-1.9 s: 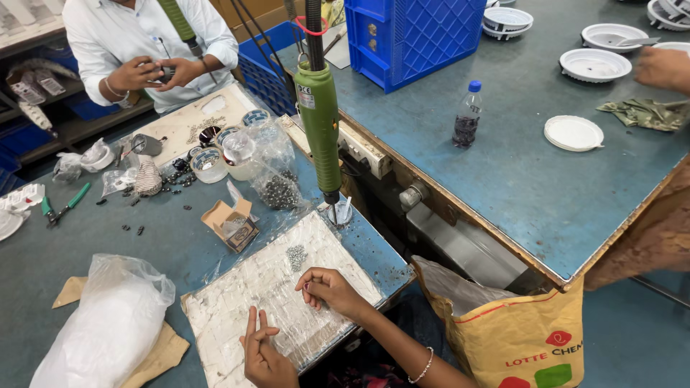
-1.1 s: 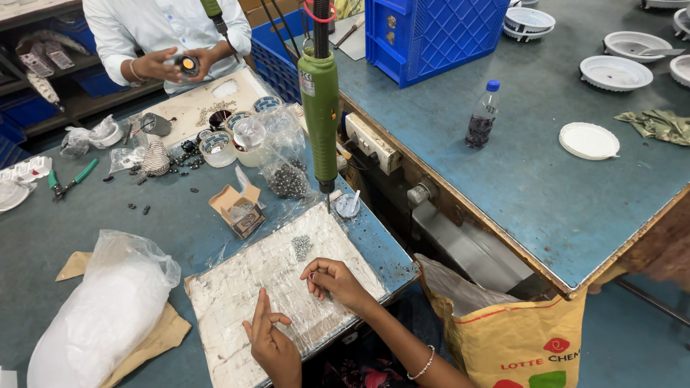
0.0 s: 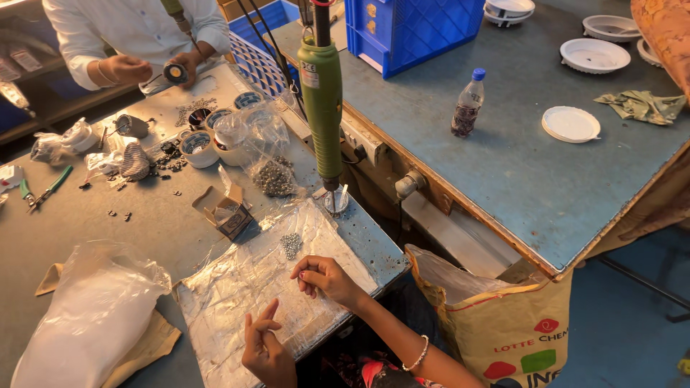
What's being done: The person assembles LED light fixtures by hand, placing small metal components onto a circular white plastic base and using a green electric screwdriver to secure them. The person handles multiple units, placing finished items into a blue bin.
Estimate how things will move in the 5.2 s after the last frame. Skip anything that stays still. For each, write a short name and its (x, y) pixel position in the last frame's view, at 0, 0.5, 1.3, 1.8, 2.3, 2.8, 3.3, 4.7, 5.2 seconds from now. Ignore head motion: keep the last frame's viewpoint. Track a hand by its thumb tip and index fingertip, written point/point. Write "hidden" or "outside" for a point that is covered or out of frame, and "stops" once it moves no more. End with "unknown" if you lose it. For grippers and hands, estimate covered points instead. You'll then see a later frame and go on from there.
left hand: (263, 328)/(278, 329) (255, 320)/(269, 318) (205, 267)/(216, 261) (217, 265)/(218, 256) (218, 265)/(222, 258) stops
right hand: (302, 275)/(294, 279) (298, 276)/(291, 280) (281, 291)/(282, 287) (272, 318)/(267, 306) (268, 300)/(271, 297) stops

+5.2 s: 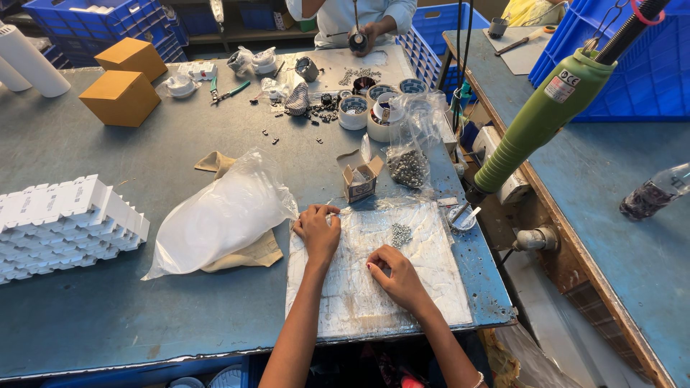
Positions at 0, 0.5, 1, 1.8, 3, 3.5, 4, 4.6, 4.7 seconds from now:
right hand: (370, 266)/(371, 266) (371, 266)/(372, 265) (372, 266)/(373, 265) (372, 266)/(373, 265) (381, 264)/(384, 263) stops

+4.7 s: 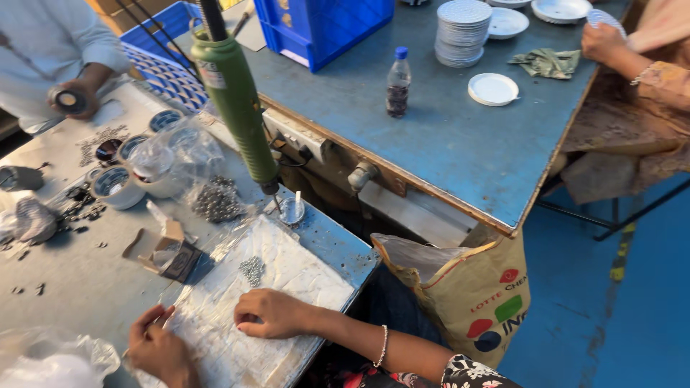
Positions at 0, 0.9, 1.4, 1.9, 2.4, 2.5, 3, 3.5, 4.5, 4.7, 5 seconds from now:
left hand: (154, 324)/(161, 310) (150, 338)/(159, 320) (160, 330)/(166, 317) (158, 320)/(167, 313) (162, 323)/(171, 323) (157, 324)/(166, 325) (141, 328)/(151, 327) (138, 324)/(152, 318) (145, 319)/(159, 314) stops
right hand: (241, 332)/(246, 327) (247, 332)/(252, 329) (248, 331)/(252, 328) (234, 333)/(236, 328) (198, 305)/(197, 308) (147, 241)/(148, 245) (72, 161)/(72, 163) (123, 135)/(120, 134) (158, 153)/(145, 148) (157, 153)/(151, 154) (152, 152)/(146, 150)

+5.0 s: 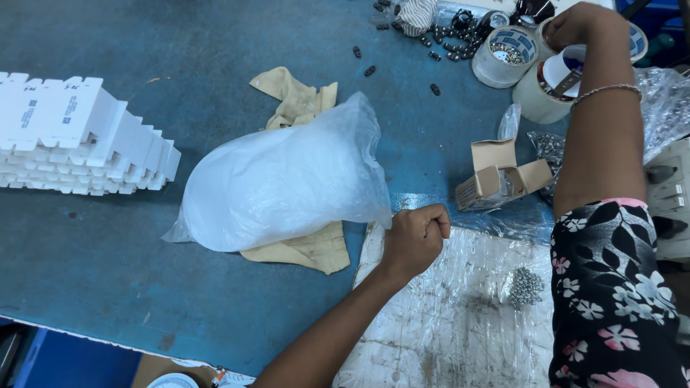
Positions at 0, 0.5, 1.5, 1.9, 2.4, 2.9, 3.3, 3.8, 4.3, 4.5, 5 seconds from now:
left hand: (432, 221)/(445, 232) (430, 222)/(442, 235) (430, 221)/(443, 234) (403, 185)/(419, 195) (448, 200)/(474, 225) (456, 211)/(470, 231) (454, 211)/(470, 245) (462, 222)/(470, 242) (454, 259)/(457, 243) (438, 277)/(443, 239) (397, 257)/(407, 234)
right hand: (550, 47)/(546, 38) (550, 37)/(548, 37) (548, 17)/(547, 16) (486, 74)/(483, 66) (442, 257)/(437, 252) (429, 266)/(432, 254) (439, 270)/(434, 261) (525, 370)/(512, 352) (546, 359)/(530, 349) (530, 365)/(514, 352) (509, 370)/(494, 356)

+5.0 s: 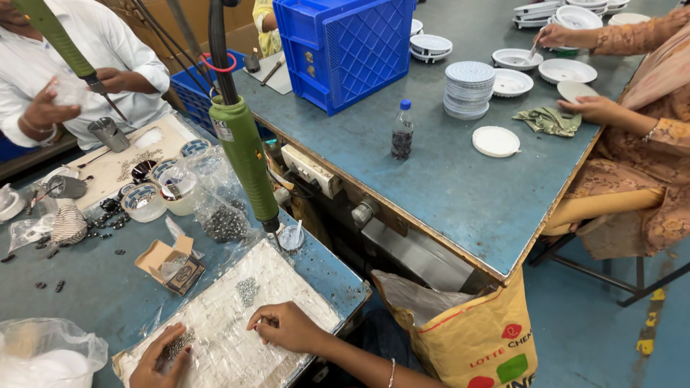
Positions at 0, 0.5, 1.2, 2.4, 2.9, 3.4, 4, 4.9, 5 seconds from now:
round white LED light fixture: hidden hidden hidden hidden outside outside outside (67, 325) (67, 327)
left hand: (190, 349)/(183, 329) (188, 348)/(183, 328) (184, 344)/(184, 330) (187, 345)/(186, 333) (187, 349)/(179, 334) (186, 352)/(177, 334) (178, 348)/(169, 330) (127, 298)/(102, 330) (135, 301)/(95, 332)

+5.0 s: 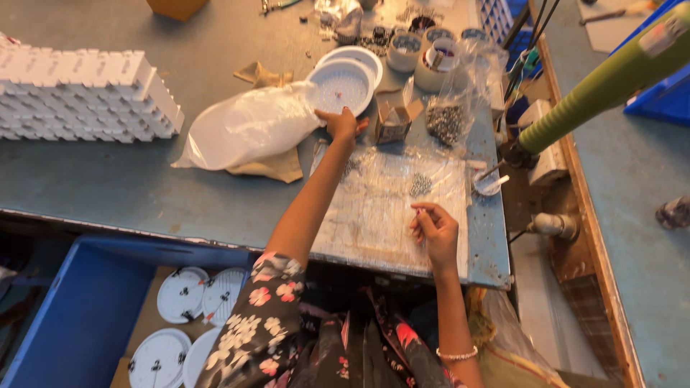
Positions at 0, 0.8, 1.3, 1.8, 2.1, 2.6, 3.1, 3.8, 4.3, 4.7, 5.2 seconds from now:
round white LED light fixture: (340, 88) (372, 233) (357, 221) (350, 221) (347, 213) (352, 203) (360, 202) stops
left hand: (348, 109)/(314, 108) (347, 217)/(351, 185) (354, 222)/(357, 210) (354, 222)/(358, 209) (358, 217)/(358, 208) (367, 213)/(356, 217) (352, 228)/(357, 209) (361, 218)/(350, 215) (357, 225)/(356, 213) (358, 227)/(351, 220) (364, 224)/(351, 219)
right hand: (420, 211)/(413, 207) (442, 226)/(420, 210) (412, 222)/(405, 215) (404, 243)/(405, 217) (402, 247)/(405, 218) (394, 257)/(403, 217) (399, 251)/(401, 219) (392, 267)/(405, 214) (400, 243)/(403, 217) (394, 256)/(400, 218) (392, 261)/(401, 217)

